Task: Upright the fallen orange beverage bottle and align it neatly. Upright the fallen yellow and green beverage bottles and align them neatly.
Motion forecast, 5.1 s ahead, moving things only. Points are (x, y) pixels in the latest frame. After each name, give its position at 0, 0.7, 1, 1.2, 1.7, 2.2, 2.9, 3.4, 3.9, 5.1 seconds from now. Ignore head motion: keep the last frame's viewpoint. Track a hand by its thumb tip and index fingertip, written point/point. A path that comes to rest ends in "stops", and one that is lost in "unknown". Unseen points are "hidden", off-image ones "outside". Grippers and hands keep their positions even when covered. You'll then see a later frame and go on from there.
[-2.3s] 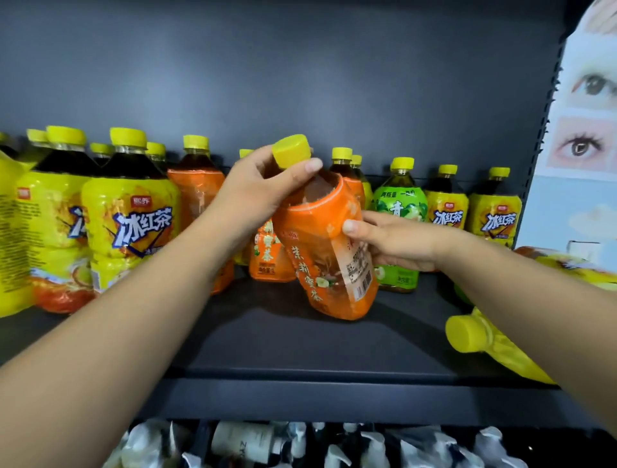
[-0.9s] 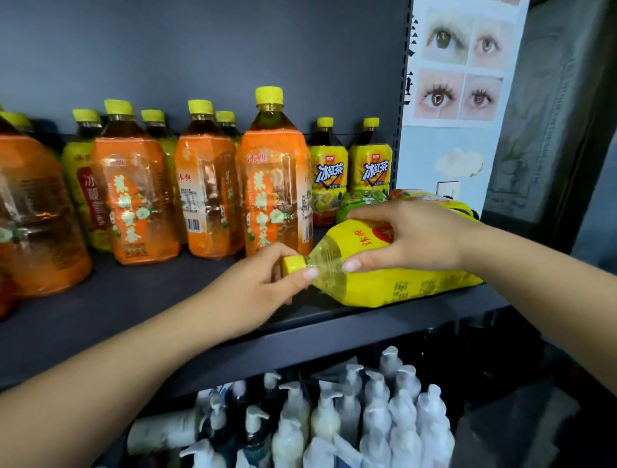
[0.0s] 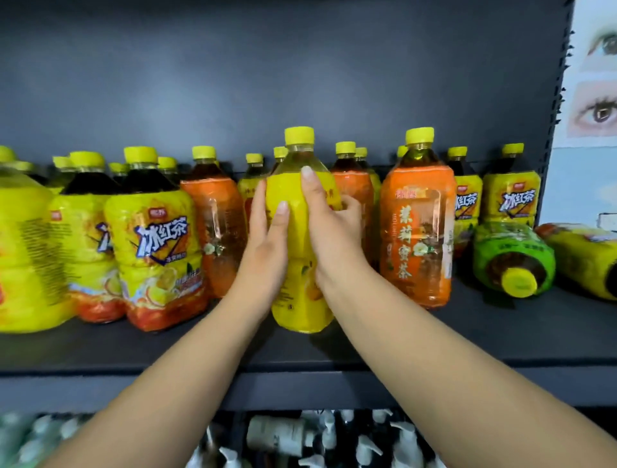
yellow pear drink bottle: (301, 236) (291, 226) (297, 225) stops
green plum tea bottle: (513, 257) (513, 257) (513, 257) (513, 257) (538, 259) (578, 243) (543, 228) (503, 215) (510, 212) (493, 219)
yellow-label iced tea bottle: (583, 257) (583, 257) (583, 257) (583, 257) (585, 260) (599, 251) (592, 236) (577, 226) (559, 225) (547, 228)
left hand: (280, 198)/(265, 172) (271, 198)/(257, 185) (307, 189)/(305, 165) (491, 239)/(501, 228) (545, 297)/(503, 245) (592, 216)/(548, 191) (566, 189)/(517, 144) (520, 189)/(476, 162) (500, 186)/(484, 166) (401, 269)/(426, 305)
right hand: (296, 167)/(317, 189) (278, 200)/(309, 192) (348, 229)/(353, 201) (512, 257)/(504, 227) outside/(608, 268) outside outside (611, 150)/(603, 151) (588, 150)/(584, 148) (458, 283)/(444, 289)

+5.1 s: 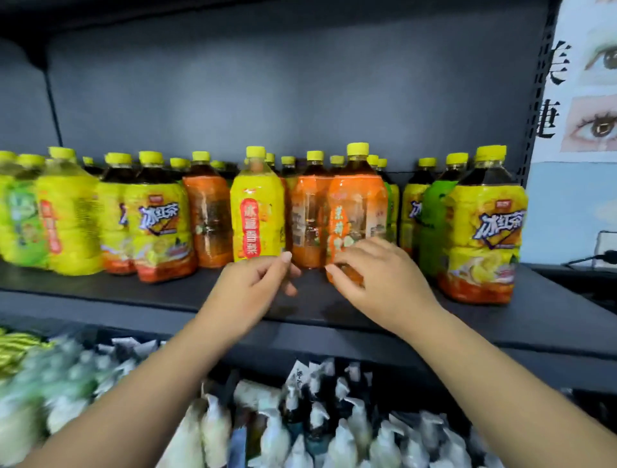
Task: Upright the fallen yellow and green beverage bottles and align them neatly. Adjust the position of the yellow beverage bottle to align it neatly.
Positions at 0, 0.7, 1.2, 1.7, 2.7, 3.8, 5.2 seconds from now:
yellow-label iced tea bottle: (160, 222) (160, 222) (160, 222) (154, 220) (170, 227) (174, 227) outside
yellow-label iced tea bottle: (116, 217) (116, 217) (116, 217) (116, 217) (146, 214) (116, 222) (426, 225)
left hand: (291, 249)/(303, 276) (94, 307)/(116, 294) (95, 310)/(110, 302) (50, 285)/(97, 274) (152, 233)/(126, 226) (104, 234)/(102, 216) (456, 232)/(410, 215)
right hand: (330, 263)/(337, 271) (145, 308)/(160, 288) (125, 271)/(166, 270) (127, 237)/(174, 232) (159, 248)/(188, 242) (152, 233)/(223, 228) outside

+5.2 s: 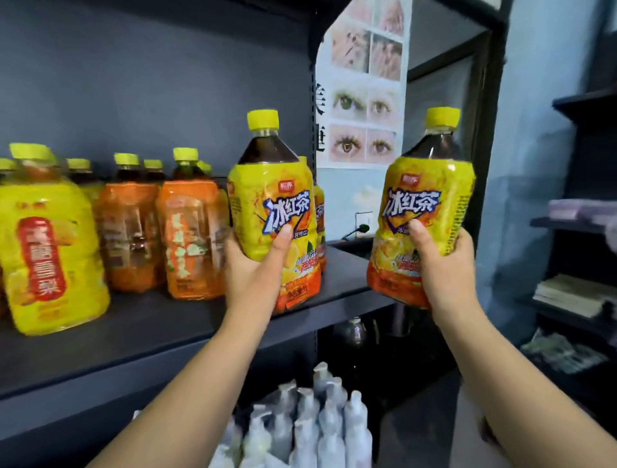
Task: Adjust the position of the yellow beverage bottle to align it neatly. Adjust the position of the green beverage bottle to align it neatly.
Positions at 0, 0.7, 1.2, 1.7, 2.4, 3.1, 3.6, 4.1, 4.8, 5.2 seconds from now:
orange jasmine tea bottle: (193, 230) (193, 230) (193, 230) (193, 230) (193, 230) (193, 230) (193, 230) (156, 226) (137, 230) (137, 230)
green plum tea bottle: (283, 212) (283, 212) (283, 212) (283, 212) (283, 212) (283, 212) (283, 212) (277, 214) (274, 221) (270, 221)
yellow-label iced tea bottle: (316, 217) (316, 217) (316, 217) (316, 217) (301, 224) (371, 218) stops
yellow-label iced tea bottle: (421, 217) (353, 215) (316, 212) (316, 207) (316, 199) stops
yellow-label iced tea bottle: (275, 220) (299, 226) (315, 228) (366, 221) (336, 216) (335, 211) stops
left hand: (300, 222)/(259, 214) (328, 233)/(279, 225) (330, 236)/(314, 227) (375, 225)/(338, 236) (323, 219)/(283, 224) (334, 230)/(316, 227) (233, 232)/(188, 194) (192, 232)/(101, 214) (212, 197)/(170, 199) (209, 209)/(177, 217)
right hand: (408, 219)/(425, 216) (347, 222)/(361, 214) (323, 217)/(330, 211) (384, 199)/(359, 196) (341, 198)/(339, 192) (385, 217)/(370, 202) (320, 220)/(333, 192) (260, 223)/(300, 208) (275, 204)/(291, 203) (259, 210)/(287, 199)

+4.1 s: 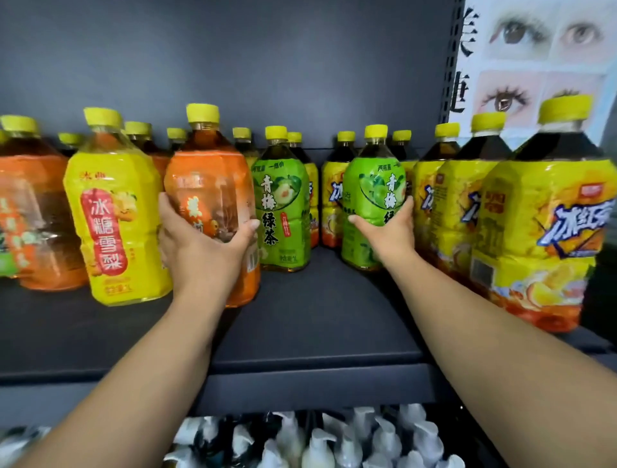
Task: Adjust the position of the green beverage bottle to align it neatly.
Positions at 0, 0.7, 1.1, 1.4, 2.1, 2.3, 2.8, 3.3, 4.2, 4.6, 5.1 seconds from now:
orange jasmine tea bottle: (212, 207) (191, 213) stops
green plum tea bottle: (374, 201) (365, 212) (360, 210) (360, 210) (355, 231) (304, 239) (66, 251) outside outside outside outside
green plum tea bottle: (281, 203) (282, 203) (289, 206) (292, 205) (246, 240) (167, 250) outside outside outside stops
left hand: (253, 218)/(159, 189) (284, 174)/(242, 175) (286, 189)/(256, 196) (303, 193)/(267, 197) (270, 229)/(225, 210) (173, 233)/(153, 214) outside outside outside outside outside
right hand: (348, 212)/(409, 195) (368, 188)/(395, 187) (344, 195)/(390, 181) (346, 195)/(391, 181) (339, 214)/(390, 183) (278, 213)/(354, 183) outside/(140, 192) outside/(33, 196) outside outside outside

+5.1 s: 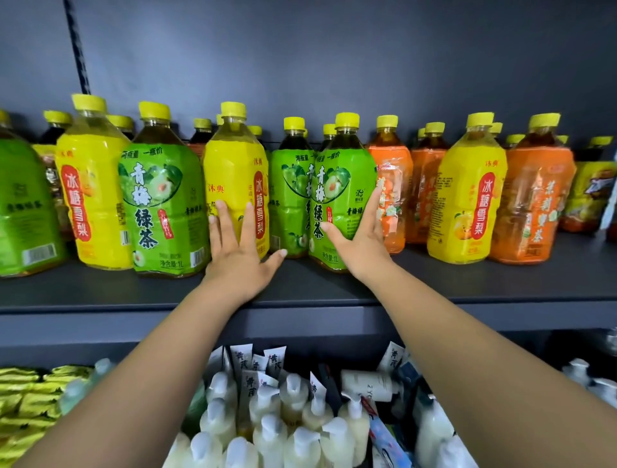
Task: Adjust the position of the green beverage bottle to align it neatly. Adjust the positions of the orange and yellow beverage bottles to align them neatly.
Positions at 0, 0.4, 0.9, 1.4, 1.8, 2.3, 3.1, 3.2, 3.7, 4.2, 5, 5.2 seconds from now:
orange jasmine tea bottle: (532, 195) (532, 195) (532, 195) (531, 198) (565, 201) (485, 204) (416, 200) (417, 200) (378, 201) (301, 198) stops
yellow pear drink bottle: (467, 195) (467, 195) (467, 195) (459, 195) (442, 196) (451, 195) stops
green plum tea bottle: (343, 198) (362, 189) stops
orange jasmine tea bottle: (479, 173) (479, 173) (479, 173) (479, 173) (479, 173) (479, 173) (480, 190) (491, 191) (505, 206) (387, 200) stops
left hand: (283, 245)/(245, 196) (302, 251)/(293, 226) (475, 210)/(444, 198) (499, 202)/(424, 201) (465, 203)/(399, 191) (547, 229)/(464, 172) (457, 226)/(365, 177) (457, 225)/(367, 173) (412, 232)/(333, 172) (324, 220)/(252, 177) (242, 150)/(190, 129) (254, 126)/(200, 106)
right hand: (323, 219)/(379, 182) (383, 237)/(383, 245) (541, 208)/(553, 211) (526, 206)/(529, 196) (567, 210)/(557, 199) (525, 196)/(476, 207) (471, 202)/(482, 199) (477, 207)/(492, 202) (509, 234)/(503, 216) (368, 224)/(413, 209) (368, 224)/(429, 195) (368, 224)/(428, 194)

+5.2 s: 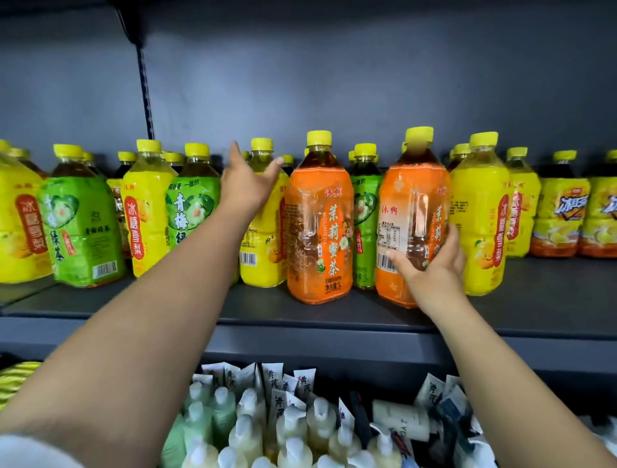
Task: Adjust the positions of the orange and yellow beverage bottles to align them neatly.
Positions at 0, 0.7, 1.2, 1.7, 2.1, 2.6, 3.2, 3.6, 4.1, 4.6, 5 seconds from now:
yellow pear drink bottle: (479, 219) (479, 219) (479, 219) (474, 216) (497, 220) (614, 217) (589, 218) (581, 216) (584, 216) (582, 215) (549, 215)
yellow pear drink bottle: (262, 220) (238, 219) (252, 227) (274, 234) (466, 233) (543, 222) (540, 211) stops
orange jasmine tea bottle: hidden hidden hidden hidden hidden (435, 203) (435, 203) (439, 210) (455, 211) (470, 214) (476, 225)
left hand: (279, 157)/(234, 142) (254, 205)/(174, 174) (275, 178)/(209, 145) (312, 256)/(221, 205) (507, 273)/(415, 200) (579, 243)/(490, 210) (528, 215)/(484, 203) (476, 208)/(416, 212) (492, 232)/(430, 225) (520, 226)/(451, 221) (530, 247)/(456, 231)
right hand: (387, 247)/(452, 217) (388, 245)/(451, 217) (391, 246)/(451, 219) (459, 213)/(509, 218) (485, 227)/(515, 225) (605, 225)/outside (591, 230)/(601, 221) (573, 261)/(614, 220) (575, 263)/(606, 223) (574, 257)/(591, 230) (541, 260)/(575, 223)

